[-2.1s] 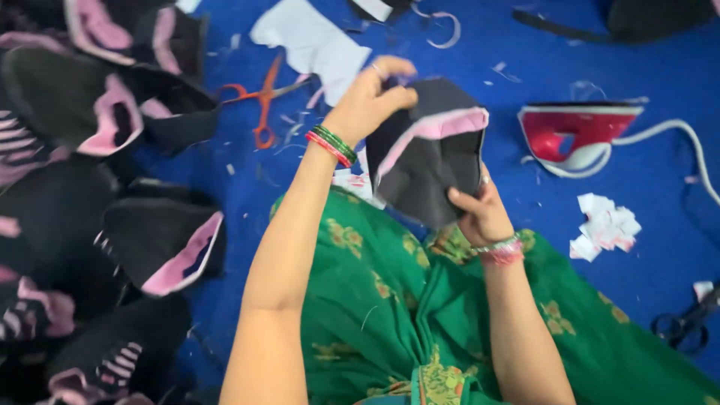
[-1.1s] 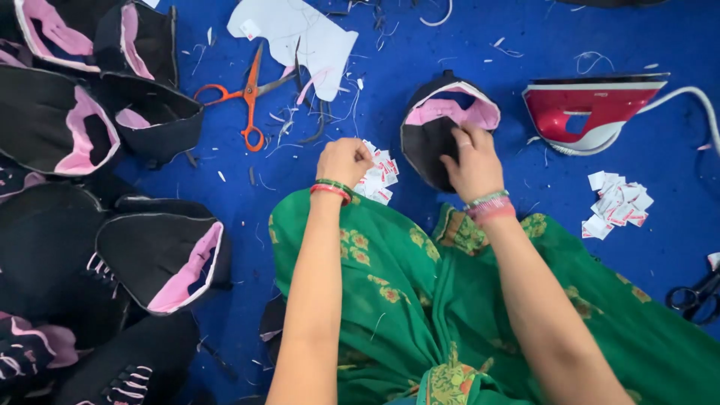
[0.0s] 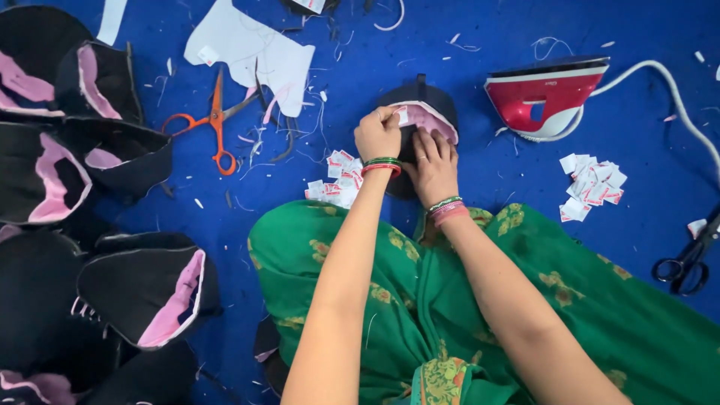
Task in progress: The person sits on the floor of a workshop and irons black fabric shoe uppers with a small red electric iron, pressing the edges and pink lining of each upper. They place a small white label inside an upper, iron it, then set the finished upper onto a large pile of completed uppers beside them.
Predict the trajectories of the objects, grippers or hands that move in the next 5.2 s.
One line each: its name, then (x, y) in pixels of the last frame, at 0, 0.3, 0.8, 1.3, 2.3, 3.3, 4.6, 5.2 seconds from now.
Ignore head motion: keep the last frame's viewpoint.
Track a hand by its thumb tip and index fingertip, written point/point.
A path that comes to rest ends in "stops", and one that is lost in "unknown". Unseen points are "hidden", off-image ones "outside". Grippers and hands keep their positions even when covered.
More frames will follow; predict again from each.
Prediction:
small red electric iron: (543, 99) (543, 99) (543, 99) (543, 99) (543, 99) (474, 133) (473, 130) (448, 146)
black shoe upper with pink lining: (414, 135) (415, 137) (412, 135) (419, 128) (422, 119) (428, 118) (435, 119) (427, 124)
small white label: (402, 116) (413, 122) (414, 121) (414, 114) (415, 100) hidden hidden hidden
left hand: (394, 113)/(393, 108) (410, 120)/(412, 111) (411, 118)/(409, 111) (406, 141)/(413, 116) (408, 127)/(407, 101) (410, 141)/(416, 101) (409, 149)/(413, 115) (399, 152)/(401, 118)
right hand: (404, 167)/(417, 132) (406, 167)/(422, 124) (406, 168)/(424, 124) (415, 159)/(421, 118) (524, 140)/(558, 140) (440, 128)/(459, 98) (437, 117)/(456, 86) (432, 118)/(456, 91)

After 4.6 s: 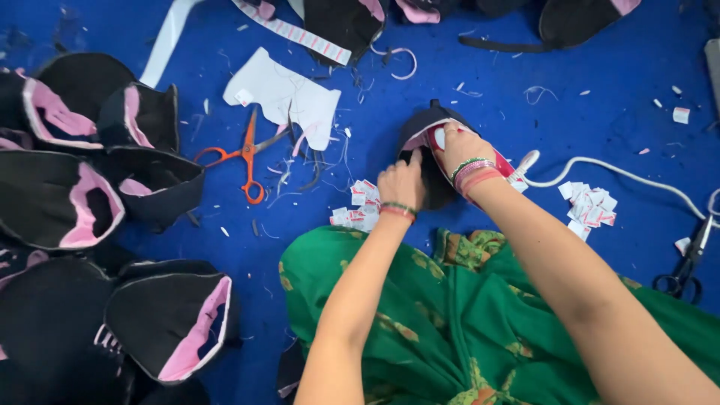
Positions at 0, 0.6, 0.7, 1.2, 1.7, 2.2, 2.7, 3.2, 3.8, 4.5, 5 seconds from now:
small red electric iron: (470, 158) (451, 172) (450, 167) (466, 169) (453, 163) (456, 170) (482, 181) (465, 172) (476, 161) (529, 105) (511, 149)
black shoe upper with pink lining: (171, 322) (171, 322) (171, 322) (171, 322) (171, 322) (171, 322) (171, 322) (171, 322) (171, 322) (171, 322) outside
left hand: (413, 180)/(415, 150) (404, 182)/(405, 152) (403, 178)/(406, 151) (411, 181)/(408, 141) (412, 182)/(408, 144) (408, 180)/(409, 140) (409, 179)/(408, 139) (407, 177)/(408, 141) (421, 170)/(427, 137) outside (224, 367)/(194, 344)
right hand: (437, 150)/(452, 124) (433, 150)/(453, 128) (427, 148)/(444, 126) (441, 166)/(451, 143) (429, 144)/(448, 124) (434, 155)/(451, 135) (460, 167)/(482, 145) (441, 163)/(453, 139) (451, 147)/(469, 130) (515, 119)/(535, 106) (495, 156)/(512, 146)

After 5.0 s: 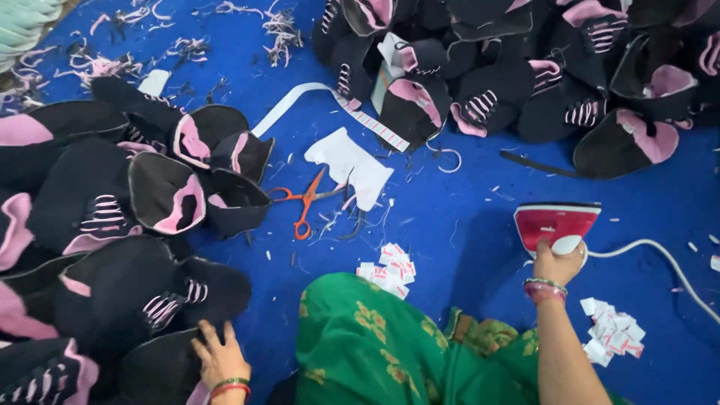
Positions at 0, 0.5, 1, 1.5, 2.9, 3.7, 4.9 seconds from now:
small red electric iron: (556, 228) (568, 218) stops
black shoe upper with pink lining: (169, 369) (364, 215) (471, 246) (473, 237) (476, 238) (476, 238) (478, 230)
small white label: hidden hidden hidden (593, 296) (488, 223) (482, 228) hidden
left hand: (244, 355)/(230, 321) (338, 199)/(323, 183) (364, 204)/(365, 190) (389, 212)/(396, 205) (484, 214)/(490, 213) (481, 220)/(489, 219) (465, 235)/(476, 222)
right hand: (541, 239)/(560, 234) (438, 265)/(457, 229) (480, 259)/(482, 248) (582, 292)/(588, 293) (468, 258)/(486, 236) (467, 257)/(487, 234) (470, 249)/(487, 220)

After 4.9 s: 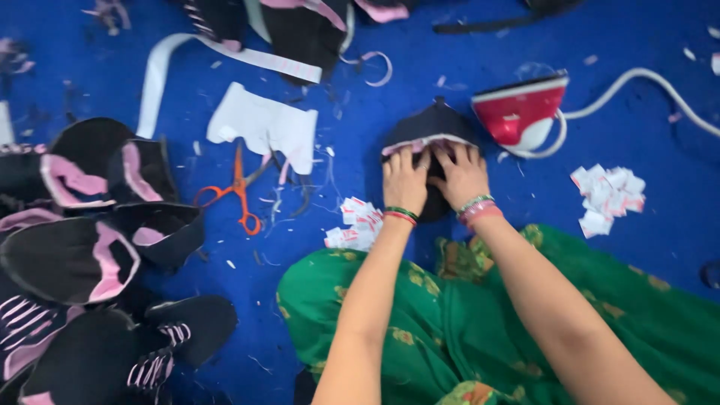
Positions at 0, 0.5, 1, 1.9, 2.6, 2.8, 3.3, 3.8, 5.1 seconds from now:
small red electric iron: (522, 115) (522, 115) (522, 115) (475, 157) (470, 166) (479, 173) stops
left hand: (420, 168)/(425, 149) (423, 167)/(427, 144) (422, 167)/(428, 143) (428, 163)/(429, 141) (425, 163)/(426, 140) (424, 163)/(427, 141) (412, 170)/(417, 149) (413, 181)/(410, 143) (430, 134)/(426, 128)
right hand: (430, 180)/(436, 142) (434, 177)/(434, 141) (505, 147)/(546, 131) (439, 155)/(466, 136) (443, 149)/(470, 131) (453, 155)/(484, 137) (451, 153)/(483, 135) (447, 160)/(477, 149) (454, 161)/(484, 152)

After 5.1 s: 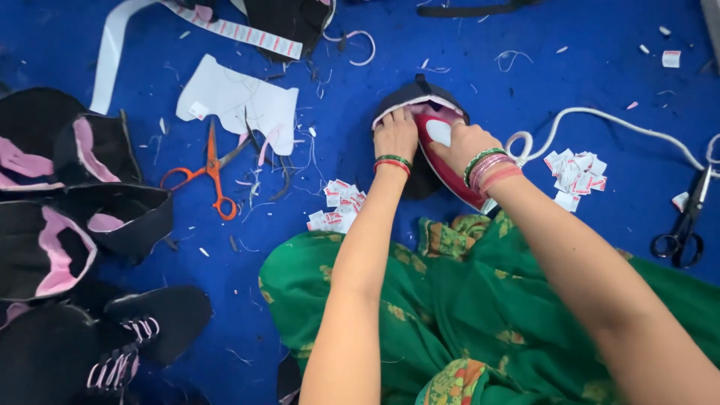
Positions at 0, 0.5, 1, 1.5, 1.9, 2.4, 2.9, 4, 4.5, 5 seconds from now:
small red electric iron: (456, 158) (460, 159) (444, 167) (449, 176) (464, 170) (446, 164) (509, 191) (479, 109) (515, 128) (515, 128)
black shoe upper with pink lining: (419, 137) (419, 140) (416, 152) (420, 156) (415, 158) (415, 159) (408, 169) hidden hidden hidden
black shoe upper with pink lining: (59, 358) (59, 358) (59, 358) (59, 358) (59, 358) (59, 358) (59, 358) (47, 403) (261, 208) (416, 174)
left hand: (405, 120)/(401, 115) (405, 132)/(405, 130) (402, 179)/(396, 161) (399, 188)/(390, 147) (393, 186)/(388, 147) (393, 188)/(390, 146) (376, 180)/(382, 151) (176, 320)/(158, 306) (287, 222)/(295, 210) (401, 186)/(402, 154)
right hand: (431, 144)/(459, 136) (434, 143)/(460, 132) (417, 157)/(437, 140) (419, 173)/(442, 159) (431, 161)/(456, 141) (419, 144)/(443, 128) (478, 171)/(505, 158) (487, 127)/(501, 101) (433, 208)/(426, 202) (431, 211)/(441, 165)

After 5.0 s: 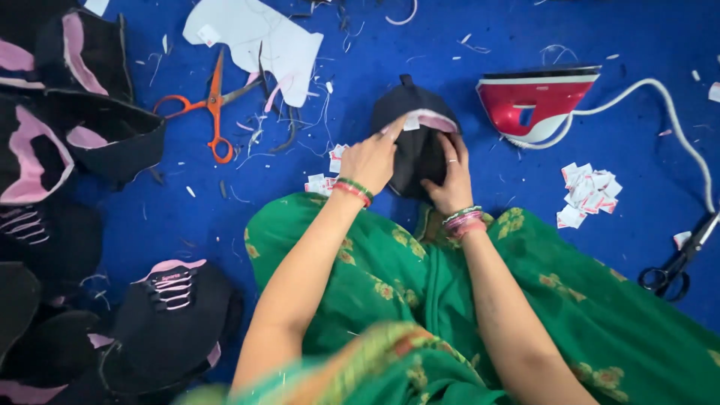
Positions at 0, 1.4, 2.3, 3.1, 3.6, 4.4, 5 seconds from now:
black shoe upper with pink lining: (415, 137) (419, 211) hidden hidden hidden hidden hidden
black shoe upper with pink lining: (174, 315) (174, 315) (174, 315) (169, 249) (408, 158) (421, 145) (426, 143)
small white label: hidden hidden hidden hidden hidden (327, 166) (426, 123)
left hand: (395, 149)/(404, 114) (349, 226)/(379, 186) (203, 321)/(137, 313) (135, 290)/(102, 252) (376, 149)/(366, 135) (335, 175)/(333, 169) (421, 112)/(428, 112)
right hand: (421, 183)/(442, 135) (444, 224)/(489, 159) (402, 128)/(372, 75) (383, 245)/(368, 209) (444, 167)/(464, 134) (418, 185)/(429, 134) (422, 185)/(425, 147)

